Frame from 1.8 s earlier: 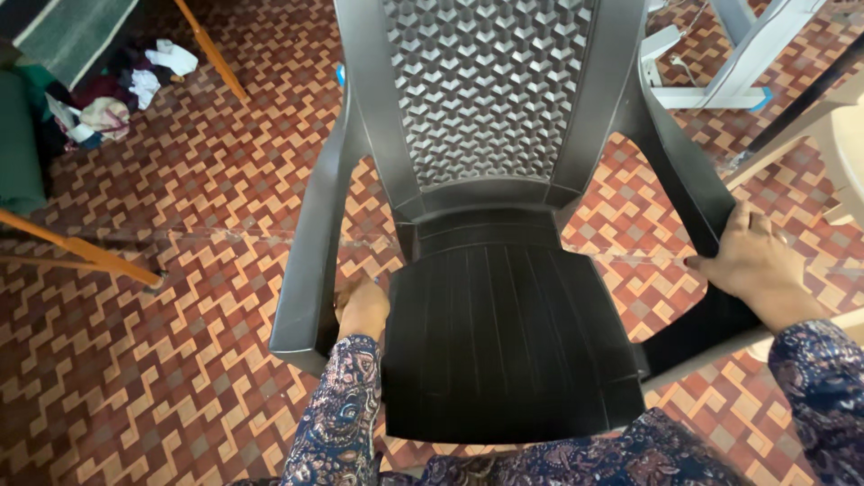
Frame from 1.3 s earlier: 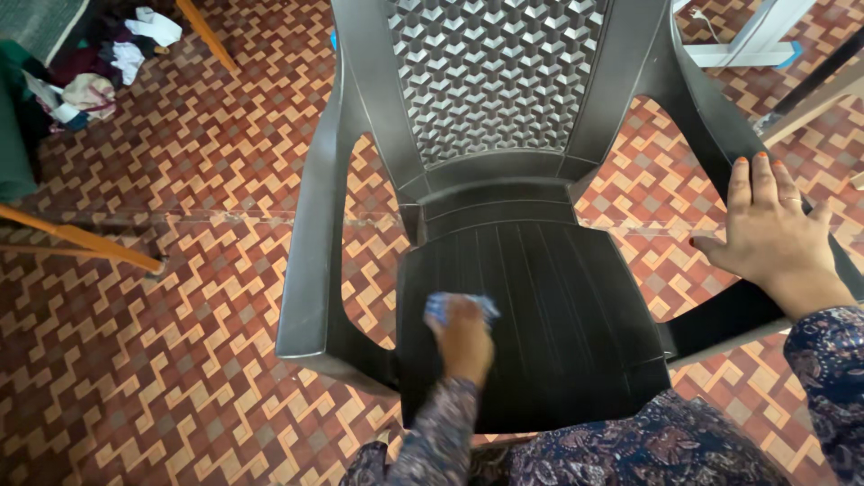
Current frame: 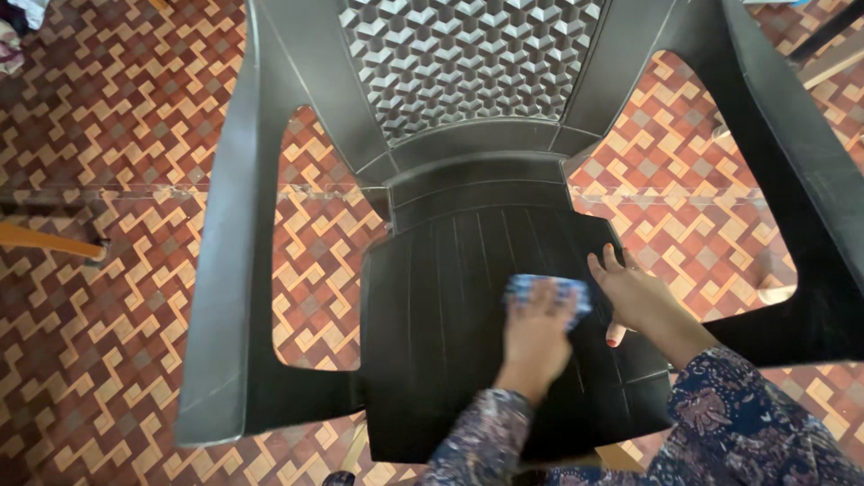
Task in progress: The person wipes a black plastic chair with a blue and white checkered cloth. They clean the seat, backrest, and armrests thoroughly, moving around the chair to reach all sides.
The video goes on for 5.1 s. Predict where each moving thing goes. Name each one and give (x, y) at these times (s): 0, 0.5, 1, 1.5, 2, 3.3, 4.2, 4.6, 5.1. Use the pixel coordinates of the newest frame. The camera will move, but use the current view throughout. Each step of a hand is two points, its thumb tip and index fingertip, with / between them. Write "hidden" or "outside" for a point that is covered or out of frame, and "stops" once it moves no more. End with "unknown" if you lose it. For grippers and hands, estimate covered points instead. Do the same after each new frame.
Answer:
blue and white checkered cloth: (549, 297) (460, 235) (418, 204) (521, 172) (530, 174) (391, 196) (532, 181) (560, 233) (548, 244)
left hand: (545, 322)/(560, 288) (483, 258)/(487, 219) (450, 225)/(447, 181) (515, 189)/(528, 170) (542, 189)/(536, 169) (417, 210)/(403, 175) (532, 202)/(539, 169) (551, 262)/(573, 225) (545, 273)/(558, 232)
right hand: (625, 346)/(592, 254) (602, 337)/(586, 239) (603, 341)/(590, 238) (605, 345)/(593, 242) (601, 344)/(588, 239) stops

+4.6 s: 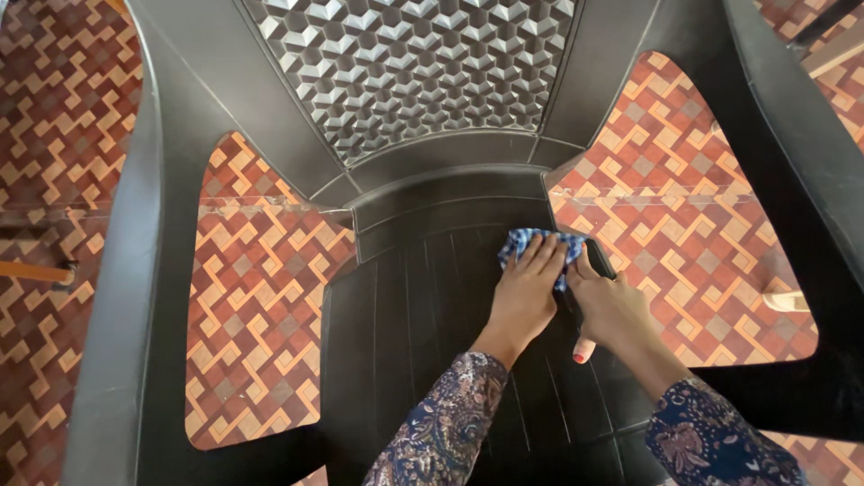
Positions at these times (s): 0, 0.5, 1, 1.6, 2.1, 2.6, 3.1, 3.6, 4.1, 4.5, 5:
blue and white checkered cloth: (543, 251) (531, 262) (562, 264) (563, 301) (558, 291) (512, 263) (427, 256) (385, 261) (407, 282) (468, 310) (455, 339)
left hand: (535, 282)/(557, 242) (530, 293)/(541, 249) (565, 290)/(578, 259) (555, 338)/(582, 303) (559, 323)/(573, 283) (514, 294)/(524, 253) (451, 285)/(452, 244) (415, 289)/(412, 249) (424, 311)/(421, 270) (466, 330)/(472, 296) (464, 363)/(467, 332)
right hand: (588, 367)/(566, 259) (591, 366)/(569, 257) (587, 333)/(613, 254) (592, 401)/(612, 292) (601, 398)/(594, 284) (595, 386)/(582, 274) (594, 380)/(582, 270) (588, 378)/(577, 269) (601, 377)/(575, 272) (603, 375)/(564, 276) (609, 369)/(595, 319)

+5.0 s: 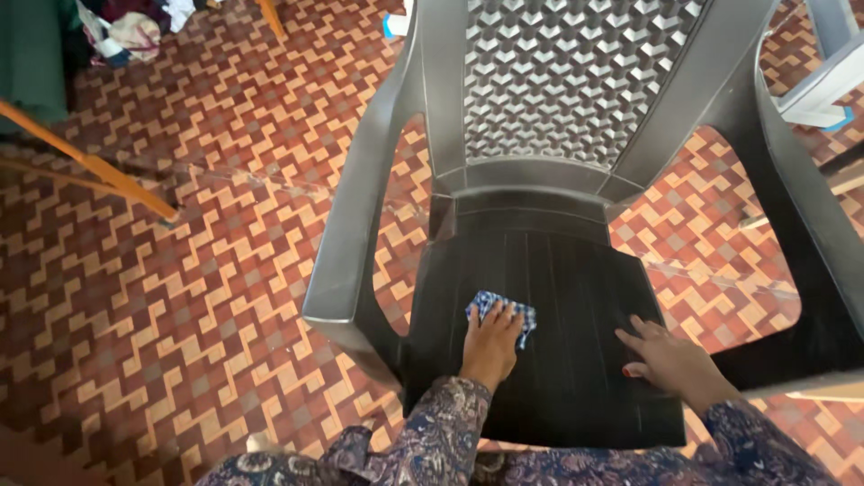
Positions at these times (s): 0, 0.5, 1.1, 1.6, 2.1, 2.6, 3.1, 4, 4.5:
blue and white checkered cloth: (501, 315) (516, 351) (492, 360) (467, 367) (481, 360) (486, 341) (535, 324) (562, 296) (551, 282)
black plastic armchair: (529, 219) (529, 219) (529, 219) (529, 219) (529, 219) (529, 219) (517, 218) stops
left hand: (505, 335)/(511, 312) (519, 371)/(528, 349) (500, 383)/(504, 359) (484, 385)/(476, 359) (499, 374)/(495, 357) (502, 363)/(510, 343) (553, 352)/(561, 325) (576, 320)/(589, 295) (569, 312)/(577, 275)
right hand: (625, 371)/(619, 330) (551, 400)/(540, 345) (578, 449)/(574, 399) (549, 399)/(552, 353) (560, 375)/(566, 334) (621, 366)/(614, 323) (651, 366)/(654, 320) (644, 376)/(655, 314) (634, 398)/(639, 304)

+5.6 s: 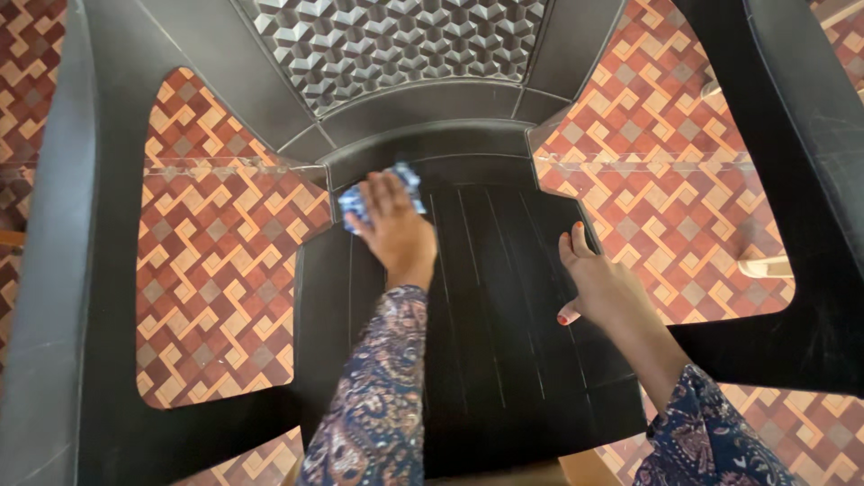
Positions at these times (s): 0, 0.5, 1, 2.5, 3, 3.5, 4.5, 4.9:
blue and white checkered cloth: (381, 197) (465, 214) (514, 246) (498, 269) (452, 250) (422, 250) (482, 300) (480, 294)
black plastic armchair: (432, 171) (430, 173) (428, 170) (430, 171) (429, 169) (437, 174) (451, 177) (427, 167)
left hand: (420, 214)/(405, 172) (469, 243)/(480, 201) (507, 270)/(524, 232) (504, 301)/(513, 260) (470, 279)/(477, 240) (446, 273)/(449, 239) (498, 324)/(509, 295) (491, 314)/(503, 288)
right hand: (567, 328)/(565, 235) (567, 326)/(564, 235) (565, 324)/(563, 236) (567, 320)/(563, 231) (563, 320)/(563, 230) (568, 317)/(565, 229) (608, 334)/(581, 274) (602, 346)/(586, 306)

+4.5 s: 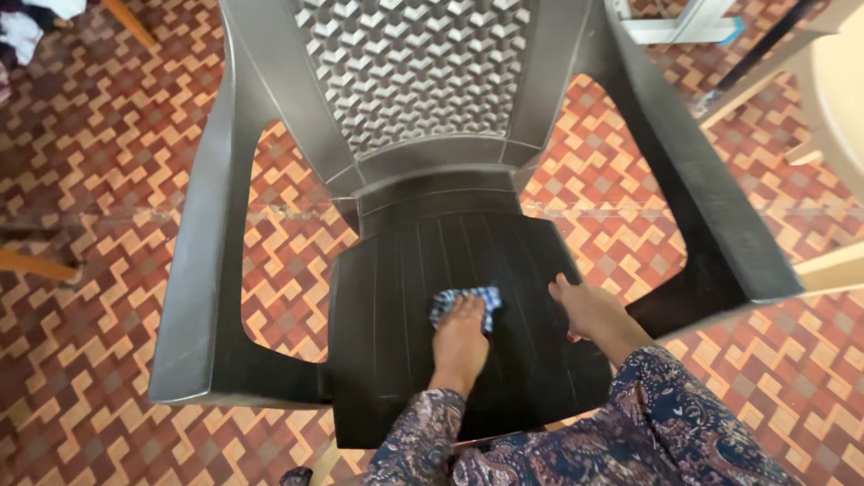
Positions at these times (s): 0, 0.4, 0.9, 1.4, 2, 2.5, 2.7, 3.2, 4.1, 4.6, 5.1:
blue and white checkered cloth: (466, 305) (464, 300) (655, 277) (676, 215) (623, 249) (603, 261) (585, 212) (586, 207) (585, 235) (585, 217) (580, 203)
black plastic armchair: (437, 201) (417, 190) (437, 191) (426, 188) (408, 223) (396, 229) (386, 227) (389, 227) stops
left hand: (480, 326)/(490, 301) (474, 318)/(484, 295) (657, 271)/(656, 272) (673, 256)/(704, 224) (620, 272)/(648, 245) (607, 287)/(631, 245) (586, 247)/(601, 204) (584, 240)/(603, 204) (576, 256)/(598, 225) (579, 241)/(596, 207) (573, 229)/(592, 193)
right hand: (578, 334)/(552, 283) (571, 341)/(556, 306) (760, 241)/(728, 231) (746, 238)/(683, 240) (696, 253)/(627, 270) (656, 215)/(602, 235) (634, 218)/(591, 224) (621, 225)/(586, 227) (591, 247)/(586, 229) (596, 240)/(591, 221) (601, 235)/(598, 208)

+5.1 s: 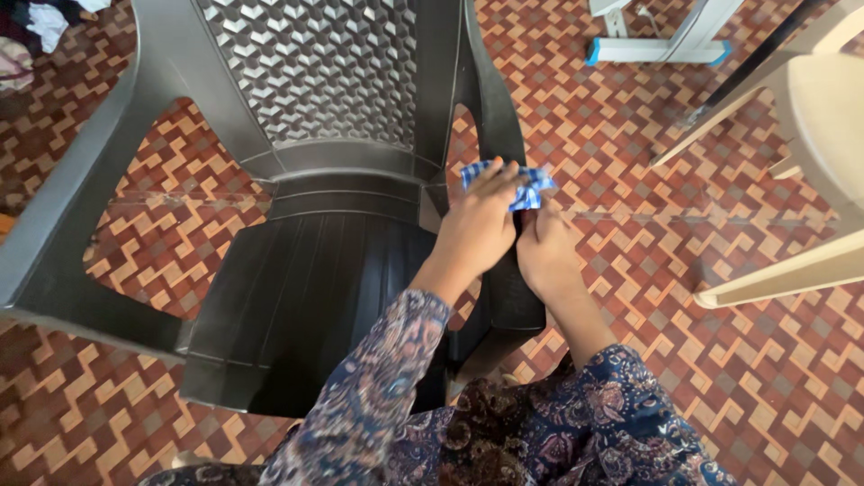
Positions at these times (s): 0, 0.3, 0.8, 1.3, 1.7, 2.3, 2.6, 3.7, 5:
blue and white checkered cloth: (509, 184) (512, 171) (508, 203) (513, 228) (502, 260) (431, 303) (429, 283) (509, 171) (499, 210)
black plastic armchair: (344, 203) (346, 201) (344, 208) (344, 204) (332, 207) (379, 202) (354, 201) (364, 190) (364, 190)
left hand: (502, 207)/(521, 175) (500, 197)/(516, 163) (487, 225)/(501, 201) (504, 252)/(508, 217) (499, 293)/(497, 254) (411, 317)/(433, 287) (428, 309)/(446, 284) (512, 202)/(522, 173) (499, 235)/(514, 200)
right hand: (530, 217)/(532, 193) (529, 207)/(534, 185) (527, 219)/(529, 199) (531, 198)/(527, 218) (520, 194)/(517, 222) (492, 278)/(464, 281) (457, 291)/(420, 283) (557, 207)/(523, 207) (558, 197)/(525, 200)

